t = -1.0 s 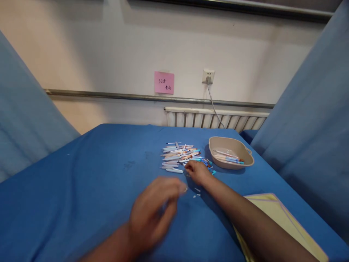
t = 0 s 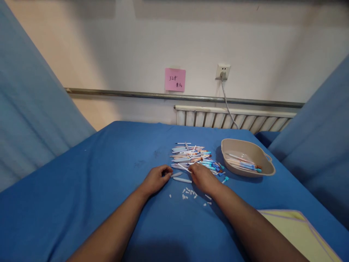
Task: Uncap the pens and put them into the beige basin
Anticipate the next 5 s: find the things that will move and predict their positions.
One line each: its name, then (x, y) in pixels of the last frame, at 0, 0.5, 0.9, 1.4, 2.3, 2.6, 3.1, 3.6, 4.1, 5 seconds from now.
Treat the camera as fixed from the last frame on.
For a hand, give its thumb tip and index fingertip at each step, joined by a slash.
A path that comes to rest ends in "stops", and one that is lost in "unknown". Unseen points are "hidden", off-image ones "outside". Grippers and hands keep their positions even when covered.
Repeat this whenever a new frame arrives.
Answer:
white pen refill: (184, 168) (196, 191) (193, 189) (199, 167) (206, 161) (207, 161) (209, 159) (213, 164) (211, 166) (208, 169)
left hand: (172, 174)/(174, 175) (180, 176)/(183, 172) (177, 179)/(180, 177) (191, 186)/(196, 184) (179, 169)/(182, 167) (179, 168)/(181, 169) (178, 168)/(181, 169) (176, 166)/(179, 163) (175, 165)/(179, 164) (175, 162)/(181, 160)
right hand: (194, 173)/(190, 172) (205, 174)/(201, 172) (200, 191)/(194, 190) (203, 174)/(202, 173) (212, 163)/(211, 164) (212, 163)/(212, 165) (215, 161)/(216, 162) (215, 160)/(214, 163) (213, 161)/(211, 165) (212, 162)/(209, 167)

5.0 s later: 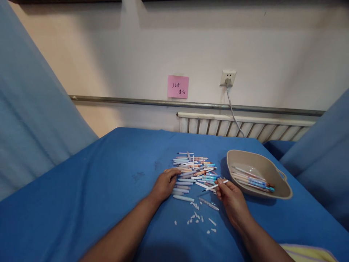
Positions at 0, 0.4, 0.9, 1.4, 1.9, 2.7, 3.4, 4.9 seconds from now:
left hand: (177, 176)/(184, 174) (188, 189)/(196, 185) (191, 189)/(196, 179) (190, 174)/(191, 175) (190, 169)/(190, 170) (188, 164)/(189, 164) (196, 184)/(194, 182) (200, 191)/(199, 187)
right hand: (218, 180)/(215, 185) (217, 180)/(214, 184) (215, 180)/(213, 185) (216, 179)/(213, 184) (217, 178)/(214, 184) (217, 178)/(213, 182) (221, 180)/(218, 183) (212, 186)/(211, 188)

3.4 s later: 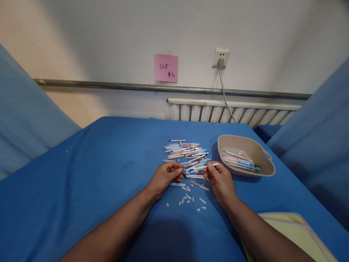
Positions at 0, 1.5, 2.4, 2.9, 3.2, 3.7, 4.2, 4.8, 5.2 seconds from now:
white pen refill: (204, 167) (198, 172) (201, 171) (202, 170) (201, 171) (199, 178) (195, 178) (188, 167) (186, 166)
pale blue pen barrel: (178, 185) (178, 185) (178, 185) (177, 178) (177, 177) (186, 182) (186, 184) (177, 184) (175, 185)
left hand: (185, 170)/(183, 169) (189, 176)/(188, 173) (180, 186)/(178, 187) (177, 175)/(177, 176) (177, 176)/(178, 176) (186, 184)/(189, 184) (189, 184)/(193, 184) (185, 175)/(188, 174) (184, 174)/(186, 172)
right hand: (209, 164)/(207, 168) (200, 171)/(200, 173) (205, 169)/(205, 171) (205, 169)/(205, 170) (204, 169)/(203, 172) (196, 176)/(193, 179) (205, 172)/(195, 173) (226, 182)/(223, 176) (205, 185)/(204, 181)

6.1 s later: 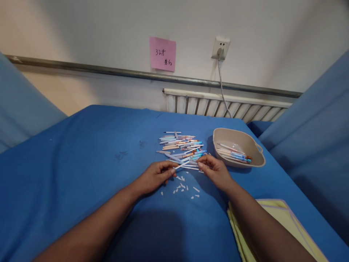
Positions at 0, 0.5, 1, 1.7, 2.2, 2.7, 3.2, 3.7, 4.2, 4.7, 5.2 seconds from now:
white pen refill: (183, 164) (185, 178) hidden hidden hidden hidden hidden hidden (179, 165) (181, 163) (180, 161)
pale blue pen barrel: (172, 170) (174, 179) (175, 178) (175, 178) (175, 179) (175, 180) (177, 180) (174, 180) (168, 169) (170, 168) (170, 165)
translucent pinkish pen tube: (200, 161) (196, 176) (193, 175) (193, 175) (193, 176) (192, 177) (193, 178) (190, 180) (200, 178) stops
left hand: (178, 172)/(182, 169) (180, 183)/(186, 177) (183, 179)/(187, 180) (183, 180)/(186, 177) (183, 181)/(185, 180) (184, 182)/(185, 183) (183, 183)/(186, 182) (181, 183)/(181, 186) (172, 170)/(173, 172) (176, 168)/(176, 173) (177, 166)/(175, 168)
right hand: (198, 165)/(197, 165) (192, 177)/(189, 178) (191, 177)/(189, 177) (190, 178)/(188, 177) (190, 180)/(188, 178) (189, 180)/(188, 179) (189, 180)/(188, 181) (190, 180)/(192, 185) (200, 169)/(200, 171) (203, 163)/(199, 160) (202, 164)/(200, 160)

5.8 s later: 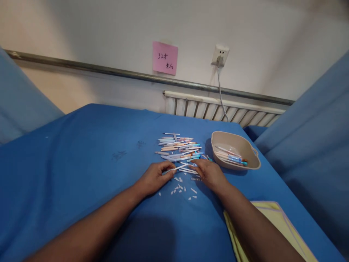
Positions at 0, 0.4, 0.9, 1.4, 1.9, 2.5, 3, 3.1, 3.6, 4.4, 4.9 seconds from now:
pale blue pen barrel: (170, 171) (171, 173) (172, 176) (174, 180) (174, 177) (181, 176) (177, 180) (177, 181) (178, 181) stops
turquoise pen upper section: (194, 164) (194, 169) (192, 172) (189, 178) (195, 173) (194, 171) (194, 172) (193, 176) (192, 179) (192, 182) (192, 183)
left hand: (176, 170)/(177, 174) (177, 174)/(179, 174) (178, 177)/(179, 179) (181, 183)/(182, 179) (179, 179)/(180, 182) (184, 178)/(182, 180) (186, 183)/(183, 178) (186, 183)/(184, 175) (183, 186)/(187, 174) (182, 188)/(188, 169) (182, 188)/(188, 169)
right hand: (193, 167)/(190, 162) (193, 171)/(192, 168) (192, 175)/(190, 173) (187, 181)/(184, 181) (191, 176)/(189, 175) (186, 177)/(188, 174) (187, 178)/(189, 175) (186, 181)/(188, 178) (185, 184)/(186, 178) (184, 183)/(187, 185) (183, 186)/(185, 183)

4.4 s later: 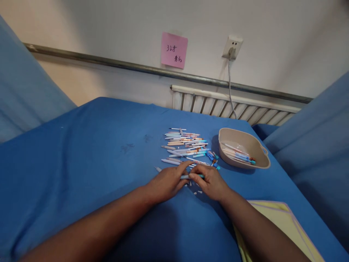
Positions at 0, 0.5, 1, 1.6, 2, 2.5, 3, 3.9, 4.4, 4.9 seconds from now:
pale blue pen barrel: (184, 177) (185, 177) (183, 172) (189, 174) (188, 170) (179, 174) (178, 173) (188, 170) (188, 170) (187, 168)
turquoise pen upper section: (198, 176) (197, 178) (194, 168) (196, 169) (193, 164) (184, 153) (185, 154) (196, 167) (195, 167) (194, 164)
small teal pen cap: (218, 167) (218, 167) (218, 167) (218, 167) (218, 167) (218, 167) (218, 167) (211, 164) (209, 163) (208, 166)
left hand: (188, 182)/(194, 164) (187, 182)/(195, 164) (188, 174)/(191, 164) (191, 178)/(194, 180) (190, 172)/(193, 176) (186, 162)/(185, 162) (186, 161)/(185, 162) (190, 173)/(191, 175) (189, 173)/(191, 175) (191, 169)/(190, 172)
right hand: (190, 177)/(192, 179) (189, 180)/(191, 177) (199, 166)/(196, 164) (193, 174)/(196, 175) (207, 158)/(208, 166) (212, 166)/(214, 170) (226, 171)/(226, 170) (211, 165)/(210, 165) (209, 165)/(206, 164) (208, 168)/(209, 170)

